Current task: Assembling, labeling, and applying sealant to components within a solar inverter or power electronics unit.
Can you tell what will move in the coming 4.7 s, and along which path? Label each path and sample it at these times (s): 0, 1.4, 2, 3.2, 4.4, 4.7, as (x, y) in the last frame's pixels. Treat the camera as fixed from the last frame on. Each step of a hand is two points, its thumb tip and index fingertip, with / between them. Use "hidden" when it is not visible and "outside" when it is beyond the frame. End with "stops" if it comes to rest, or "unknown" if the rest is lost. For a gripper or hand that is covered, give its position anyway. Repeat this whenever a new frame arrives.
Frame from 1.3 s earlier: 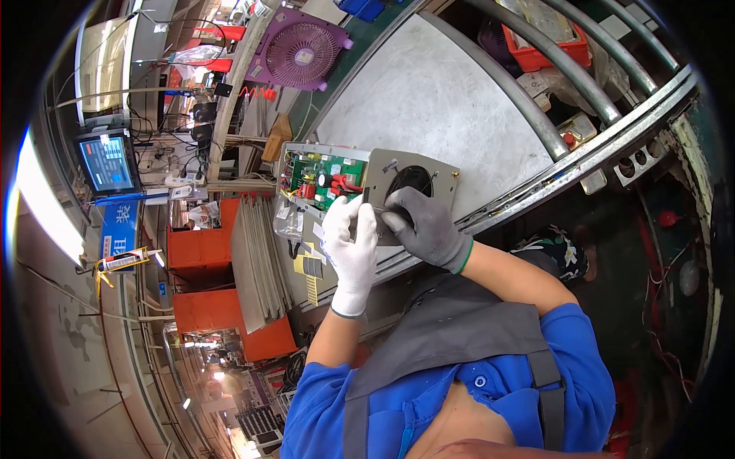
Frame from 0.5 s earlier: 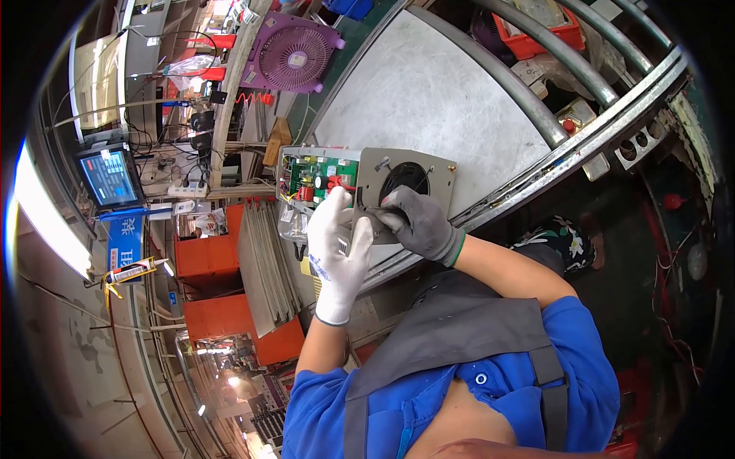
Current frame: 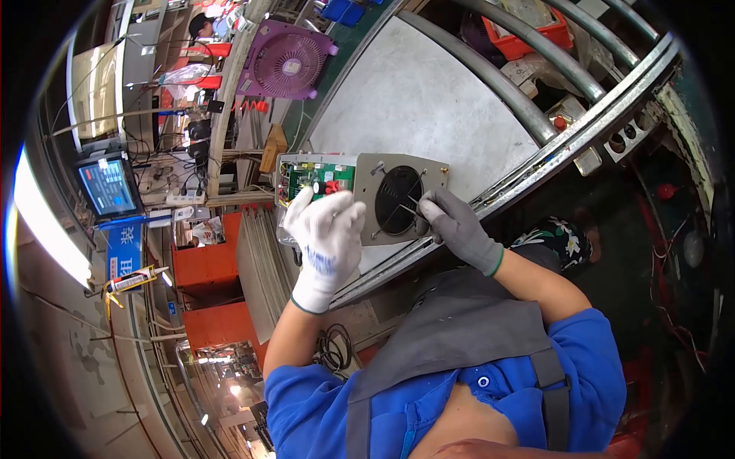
gray metal inverter unit: (362, 193) (367, 191) (364, 191) (362, 196) (330, 182) (330, 182)
metal tweezers: (412, 208) (368, 202) (362, 201) hidden hidden (339, 258)
left hand: (358, 215)/(364, 209) (369, 219)/(352, 188) (368, 218)/(354, 191) (351, 214)/(337, 190) (332, 279)/(322, 273) (331, 274)/(320, 269)
right hand: (420, 207)/(420, 210) (379, 210)/(385, 199) (376, 206)/(382, 197) (465, 160)/(460, 165) (384, 284)/(398, 289) (322, 264)/(326, 259)

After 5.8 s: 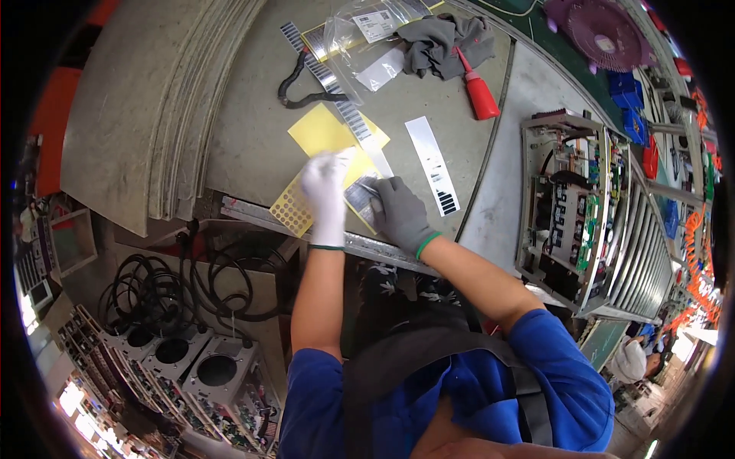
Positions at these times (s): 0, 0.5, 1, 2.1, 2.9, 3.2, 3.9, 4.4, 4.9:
gray metal inverter unit: (572, 209) (572, 209) (576, 209) (616, 199) (623, 199) (627, 197) (633, 258) (594, 216) (584, 225)
silver rating label: (362, 195) (414, 266) (615, 311) (620, 263) (624, 263) (619, 254) (612, 288) hidden hidden
sheet of silver labels: (363, 209) (362, 199) (362, 188) stops
metal tweezers: (387, 183) (405, 203) (433, 233) (433, 233) (433, 233) (433, 233) (433, 233) (433, 233) hidden
left hand: (336, 159)/(335, 159) (416, 289)/(425, 284) (547, 273)/(538, 265) (675, 194)/(663, 180) (676, 187)/(663, 161) (674, 186)/(662, 157) (651, 246)/(638, 245) (592, 287)/(588, 280) (614, 175)/(621, 151)
right hand: (374, 205)/(377, 185) (467, 285)/(432, 274) (619, 319)/(617, 311) (635, 262)/(629, 254) (636, 263)/(631, 254) (627, 257)/(629, 251) (617, 289)/(610, 263) (631, 269)/(622, 246) (590, 285)/(580, 270)

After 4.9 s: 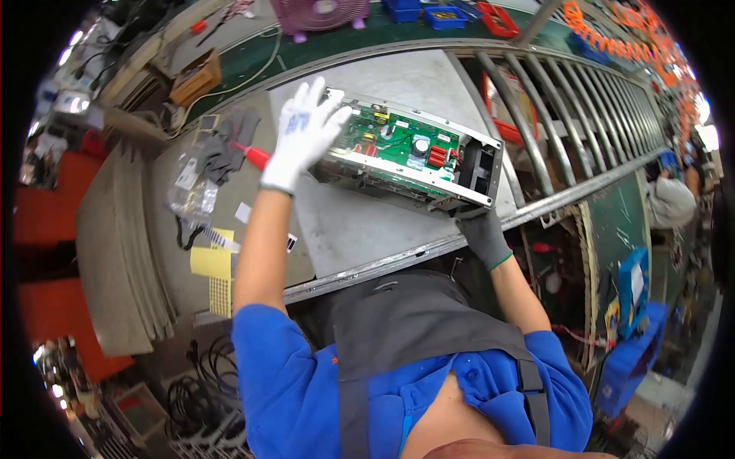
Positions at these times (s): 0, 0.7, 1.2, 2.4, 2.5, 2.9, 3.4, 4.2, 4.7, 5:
gray metal inverter unit: (408, 155) (375, 197) (399, 174) (377, 177) stops
red sealant squeeze bottle: (256, 157) (256, 157) (256, 157) (256, 157) (262, 157) (247, 148) (252, 151) (410, 135) (335, 156) (334, 158)
gray cloth rag: (225, 147) (225, 147) (225, 147) (225, 147) (225, 147) (219, 152) (244, 132) (240, 143) stops
black power cord: hidden hidden (527, 234) (482, 138) (476, 116) stops
left hand: (337, 108)/(332, 84) (296, 112)/(316, 122) (307, 116)/(325, 132) (264, 146)/(242, 163) (273, 152)/(253, 163) (246, 155)/(258, 158) (253, 152)/(255, 146) (323, 201)/(284, 187) (328, 198)/(290, 188) (329, 199)/(291, 187)
right hand: (488, 192)/(466, 189) (451, 268)/(464, 254) (549, 254)/(531, 248) (474, 112)/(484, 101) (450, 81)/(458, 60) (257, 166)/(253, 137) (265, 160)/(260, 144) (420, 154)/(424, 118) (342, 173)/(338, 146) (339, 174)/(336, 149)

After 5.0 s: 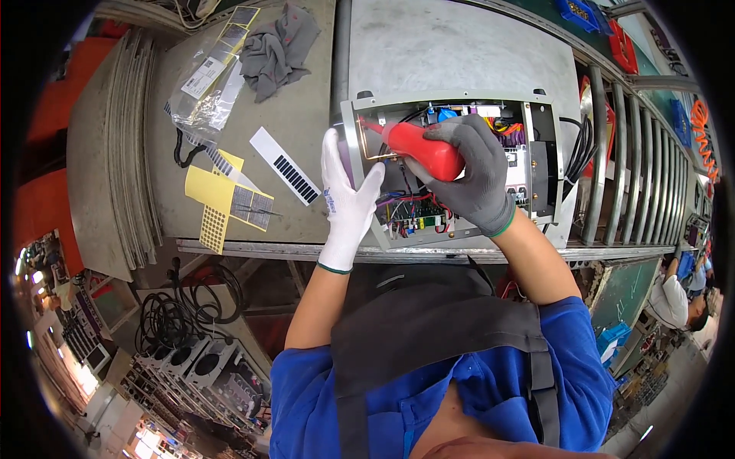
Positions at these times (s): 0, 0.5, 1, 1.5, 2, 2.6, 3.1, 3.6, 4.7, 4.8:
red sealant squeeze bottle: (423, 149) (422, 133) (408, 131) (474, 123) (464, 118) (442, 116) (421, 124) (421, 122) (546, 135) (545, 140)
left hand: (380, 169)/(334, 135) (375, 168)/(332, 134) (376, 170)/(333, 136) (369, 172)/(329, 137) (370, 180)/(333, 148) (371, 184)/(334, 147) (369, 185)/(335, 144) (370, 183)/(333, 147) (447, 118)/(449, 85) (448, 117)/(451, 82)
right hand: (414, 159)/(428, 132) (404, 141)/(420, 116) (396, 141)/(408, 117) (475, 126)/(488, 106) (455, 128)/(471, 108) (431, 134)/(446, 107) (414, 139)/(424, 113) (410, 140)/(422, 115) (518, 130)/(545, 121) (518, 134)/(546, 126)

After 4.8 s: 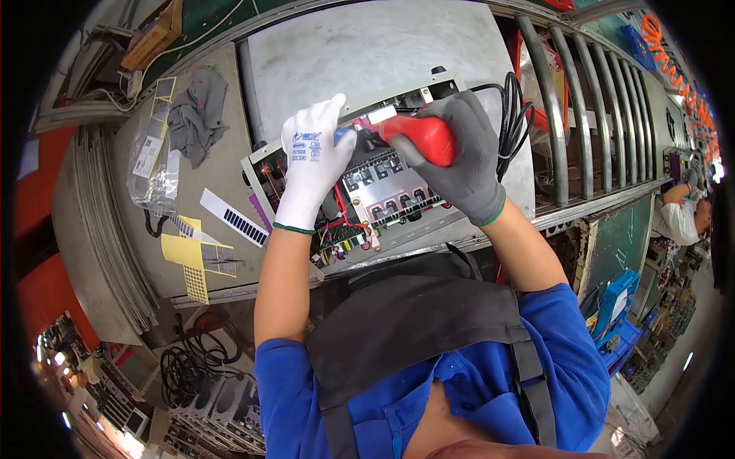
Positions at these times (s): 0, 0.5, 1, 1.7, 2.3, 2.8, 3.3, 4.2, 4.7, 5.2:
gray metal inverter unit: (367, 176) (376, 167) (375, 164) (378, 167) (369, 164) (371, 163) (371, 160) (389, 181) (365, 197) (364, 195)
red sealant squeeze bottle: (417, 137) (480, 156) (431, 150) (427, 152) (448, 140) (455, 137) (461, 136) (514, 192) (433, 194) (440, 196)
left hand: (350, 133)/(341, 97) (368, 142)/(358, 131) (359, 141)/(351, 137) (365, 140)/(356, 141) (366, 142)/(353, 143) (366, 141)/(355, 144) (365, 141)/(352, 143) (401, 116)/(406, 66) (396, 107)/(386, 88) (394, 103)/(382, 84)
right hand: (402, 135)/(428, 115) (491, 152)/(502, 144) (415, 154)/(450, 136) (420, 155)/(451, 140) (442, 140)/(469, 123) (449, 135)/(475, 118) (450, 135)/(481, 119) (517, 204)/(534, 180) (418, 186)/(450, 178) (423, 181)/(450, 178)

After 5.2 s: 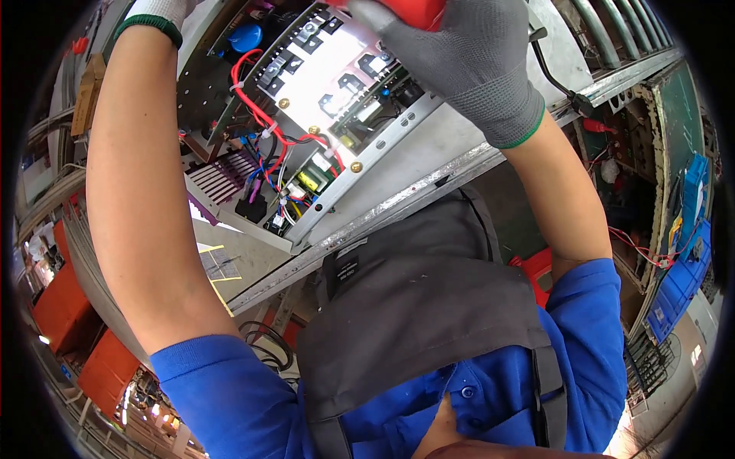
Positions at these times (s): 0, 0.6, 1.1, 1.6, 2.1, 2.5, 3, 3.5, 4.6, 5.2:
gray metal inverter unit: (310, 98) (321, 90) (323, 78) (281, 79) stops
red sealant squeeze bottle: (411, 10) (428, 7) outside (531, 138) (349, 252) (357, 241) (458, 169) (396, 180) (447, 169) (474, 187)
left hand: outside outside outside (139, 151)/(123, 131) (217, 228)/(198, 210) (218, 222)/(199, 202) (258, 195)/(269, 164) (271, 204)/(278, 196) (270, 201)/(276, 193) (297, 187)/(282, 171)
right hand: (366, 5)/outside outside outside (557, 171)/(546, 78) (349, 264)/(342, 221) (345, 259)/(352, 211) (452, 193)/(492, 103) (379, 202)/(406, 127) (423, 177)/(470, 110) (458, 211)/(501, 150)

